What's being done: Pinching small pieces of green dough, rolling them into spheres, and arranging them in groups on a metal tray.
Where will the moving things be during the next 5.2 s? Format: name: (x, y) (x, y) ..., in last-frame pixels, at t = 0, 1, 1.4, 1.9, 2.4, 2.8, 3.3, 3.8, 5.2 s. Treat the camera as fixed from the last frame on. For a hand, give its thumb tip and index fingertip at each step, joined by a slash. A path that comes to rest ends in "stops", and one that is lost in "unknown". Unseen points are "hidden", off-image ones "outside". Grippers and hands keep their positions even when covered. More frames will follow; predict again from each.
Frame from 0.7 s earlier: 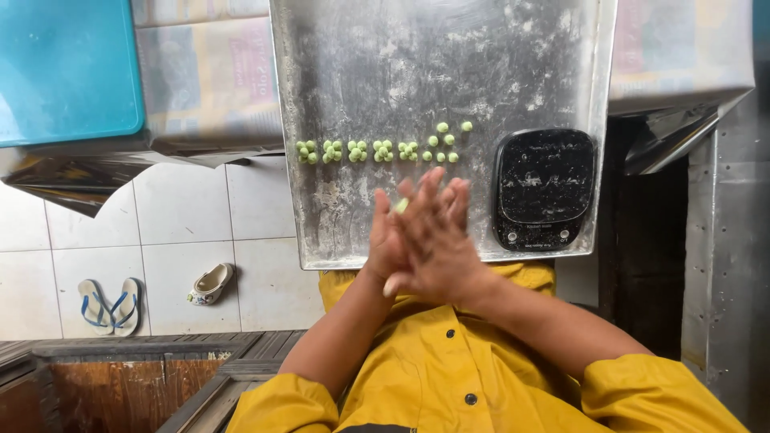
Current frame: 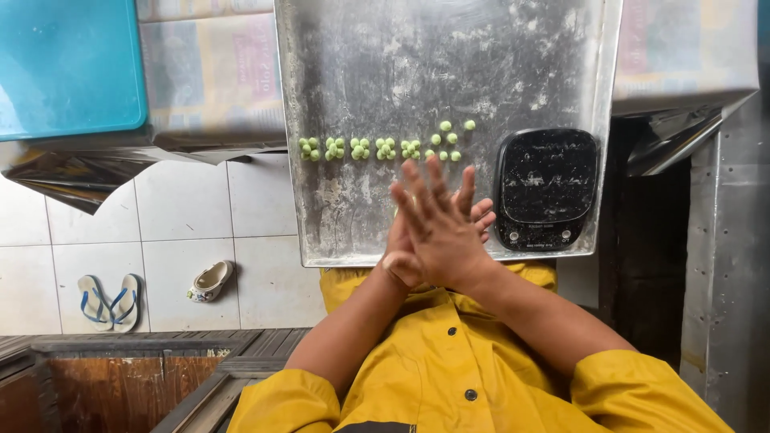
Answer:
small green dough ball: hidden (487, 160) (472, 153) stops
left hand: (382, 228)/(411, 178) (386, 196)/(454, 190) (392, 204)/(457, 203) (395, 206)/(456, 204) (398, 208)/(457, 206) (400, 208)/(457, 207) stops
right hand: (398, 258)/(413, 169) (489, 167)/(494, 163) (478, 159)/(482, 152) (477, 160)/(481, 155) (471, 162)/(476, 154) (474, 162)/(477, 153) (479, 162)/(479, 159) (483, 161)/(479, 155) (479, 161)/(472, 154)

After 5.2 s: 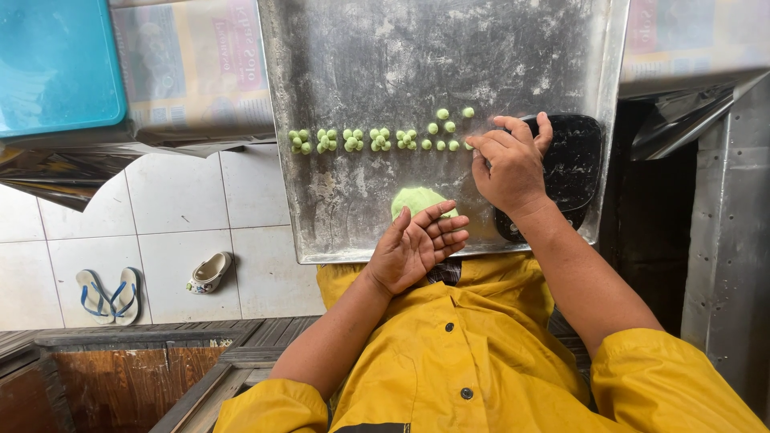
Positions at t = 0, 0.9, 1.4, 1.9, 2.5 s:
left hand: (401, 208)/(452, 203) (394, 209)/(442, 199) (407, 206)/(415, 186) (408, 211)/(415, 192) (438, 235)/(431, 184)
right hand: (477, 153)/(470, 146) (526, 134)/(513, 131) (475, 157)/(483, 145) (470, 150)/(474, 142) (430, 221)/(437, 206)

